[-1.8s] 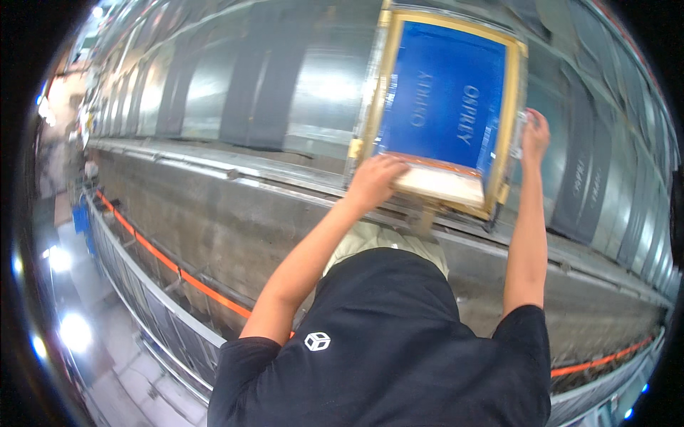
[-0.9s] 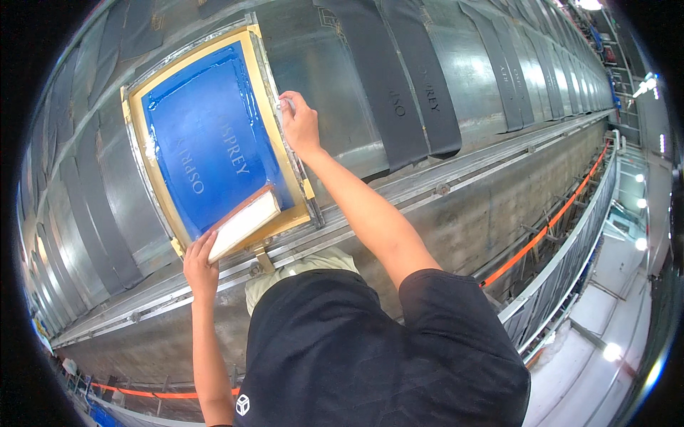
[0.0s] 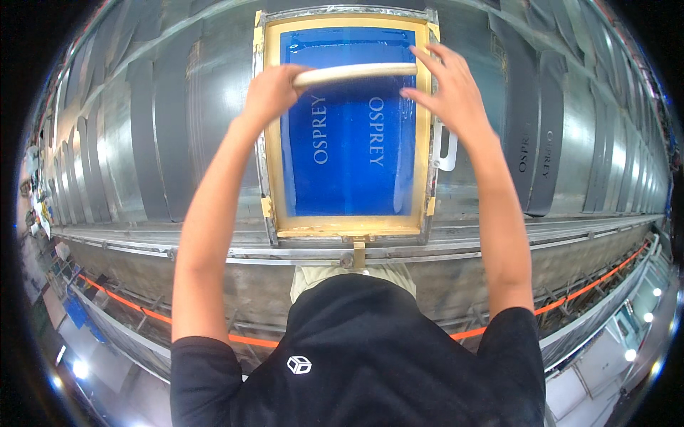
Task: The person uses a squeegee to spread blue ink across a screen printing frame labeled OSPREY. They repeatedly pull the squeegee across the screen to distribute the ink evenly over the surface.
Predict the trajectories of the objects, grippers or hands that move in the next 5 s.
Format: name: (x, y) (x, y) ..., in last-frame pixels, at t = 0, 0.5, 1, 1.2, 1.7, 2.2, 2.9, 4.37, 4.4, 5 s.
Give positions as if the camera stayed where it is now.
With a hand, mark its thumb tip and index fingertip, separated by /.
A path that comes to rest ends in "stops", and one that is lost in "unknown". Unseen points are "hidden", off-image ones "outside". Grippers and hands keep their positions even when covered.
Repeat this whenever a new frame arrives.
yellow-edged screen printing frame with blue mesh: (347, 124) (347, 124) (347, 124) (347, 124) (347, 124) (347, 124) (347, 124) (173, 142) (171, 143) (178, 145)
wooden squeegee: (353, 74) (355, 153) (354, 90) (358, 49) (356, 190) (354, 63) (355, 182) (185, 214) (184, 215) (175, 174)
left hand: (304, 86)/(312, 71) (306, 159)/(320, 145) (301, 96)/(315, 81) (313, 54)/(318, 41) (306, 198)/(318, 188) (309, 69)/(313, 58) (307, 185)/(319, 177) (169, 229)/(169, 215) (168, 230)/(168, 216) (159, 190)/(157, 176)
right hand: (408, 85)/(417, 53) (401, 160)/(394, 144) (405, 94)/(396, 77) (398, 57)/(396, 43) (401, 201)/(394, 183) (401, 68)/(397, 54) (402, 191)/(397, 173) (232, 116)/(236, 108) (231, 115)/(236, 107) (232, 123)/(241, 112)

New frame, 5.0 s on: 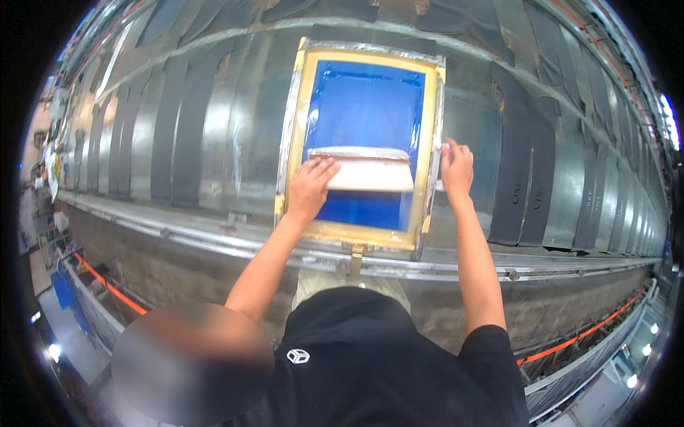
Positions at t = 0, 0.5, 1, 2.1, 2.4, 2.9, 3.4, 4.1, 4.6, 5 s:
yellow-edged screen printing frame with blue mesh: (362, 144) (363, 138) (363, 138) (363, 138) (363, 138) (363, 138) (360, 142) (242, 132) (207, 135) (213, 142)
wooden squeegee: (363, 173) (375, 101) (359, 206) (359, 198) (375, 87) (371, 135) (363, 211) (241, 201) (197, 204) (199, 216)
left hand: (321, 183)/(337, 166) (333, 103)/(346, 94) (311, 209)/(331, 196) (313, 198)/(331, 187) (335, 90)/(345, 79) (329, 136)/(341, 125) (325, 210)/(336, 202) (218, 215)/(223, 199) (175, 219)/(180, 203) (177, 224)/(181, 210)
right hand: (444, 149)/(448, 143) (412, 115)/(409, 99) (401, 221)/(395, 202) (403, 214)/(396, 196) (411, 97)/(410, 84) (408, 149)/(406, 131) (449, 152)/(458, 140) (318, 114)/(323, 111) (264, 122)/(268, 117) (264, 122)/(269, 118)

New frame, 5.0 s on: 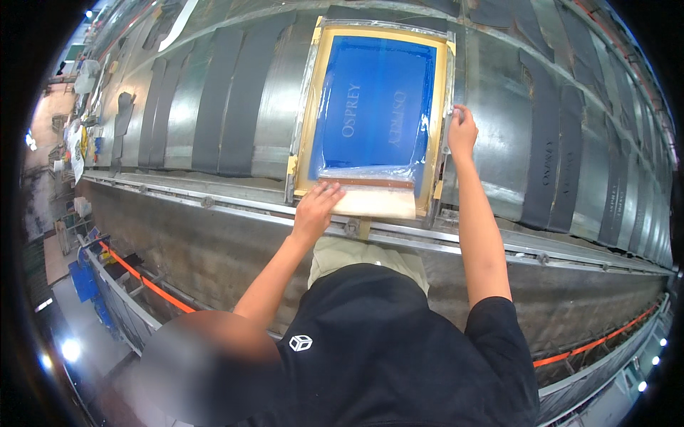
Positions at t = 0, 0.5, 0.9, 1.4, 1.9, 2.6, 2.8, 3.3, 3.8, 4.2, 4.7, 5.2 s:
yellow-edged screen printing frame with blue mesh: (374, 117) (376, 113) (376, 113) (376, 113) (376, 113) (376, 113) (376, 113) (376, 113) (377, 113) (287, 102) (241, 99) (241, 109)
wooden squeegee: (369, 200) (388, 70) (376, 136) (382, 102) (377, 94) (370, 79) (382, 54) (370, 163) (372, 181) (292, 180) (235, 182) (229, 188)
left hand: (325, 207)/(343, 190) (347, 72)/(360, 63) (338, 137)/(349, 128) (339, 101)/(352, 92) (335, 95)/(351, 83) (328, 83)/(338, 71) (344, 55)/(351, 47) (325, 161)/(341, 153) (331, 183)/(345, 170) (253, 195)/(263, 173) (203, 187)/(212, 170) (198, 192)/(209, 178)
right hand: (456, 112)/(455, 109) (419, 83)/(420, 69) (415, 156)/(411, 135) (423, 115)/(418, 99) (416, 106)/(414, 98) (410, 88)/(411, 82) (414, 64)/(418, 58) (411, 182)/(406, 163) (460, 109)/(461, 106) (366, 86)/(369, 85) (287, 96)/(290, 93) (297, 95)/(301, 91)

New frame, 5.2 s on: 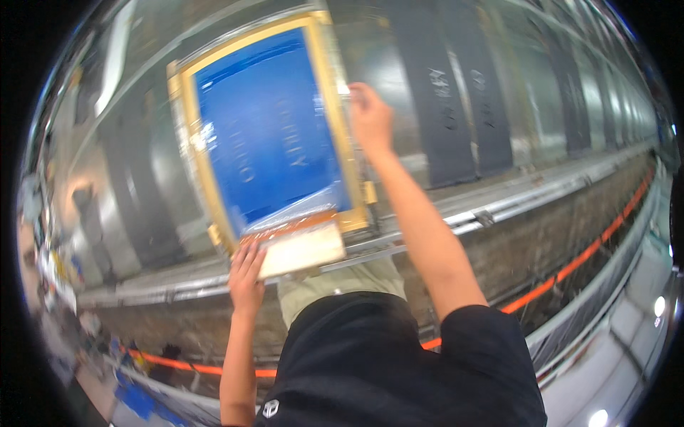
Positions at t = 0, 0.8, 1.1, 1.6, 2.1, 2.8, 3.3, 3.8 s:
yellow-edged screen printing frame with blue mesh: (270, 139) (261, 135) (261, 135) (261, 135) (261, 135) (261, 135) (261, 135) (274, 122)
wooden squeegee: (297, 248) (265, 94) (288, 203) (257, 59) (289, 175) (264, 48) (292, 199) (299, 212)
left hand: (255, 273)/(263, 250) (225, 120)/(231, 103) (247, 223)/(255, 206) (218, 85)/(224, 71) (245, 195)/(254, 178) (221, 73)/(227, 60) (253, 215)/(263, 203) (262, 232)/(268, 212)
right hand: (354, 96)/(352, 89) (314, 89)/(304, 73) (342, 193)/(327, 182) (302, 50)/(300, 40) (343, 166)/(329, 151) (301, 44)/(304, 32) (348, 189)/(332, 176) (361, 79)/(362, 72)

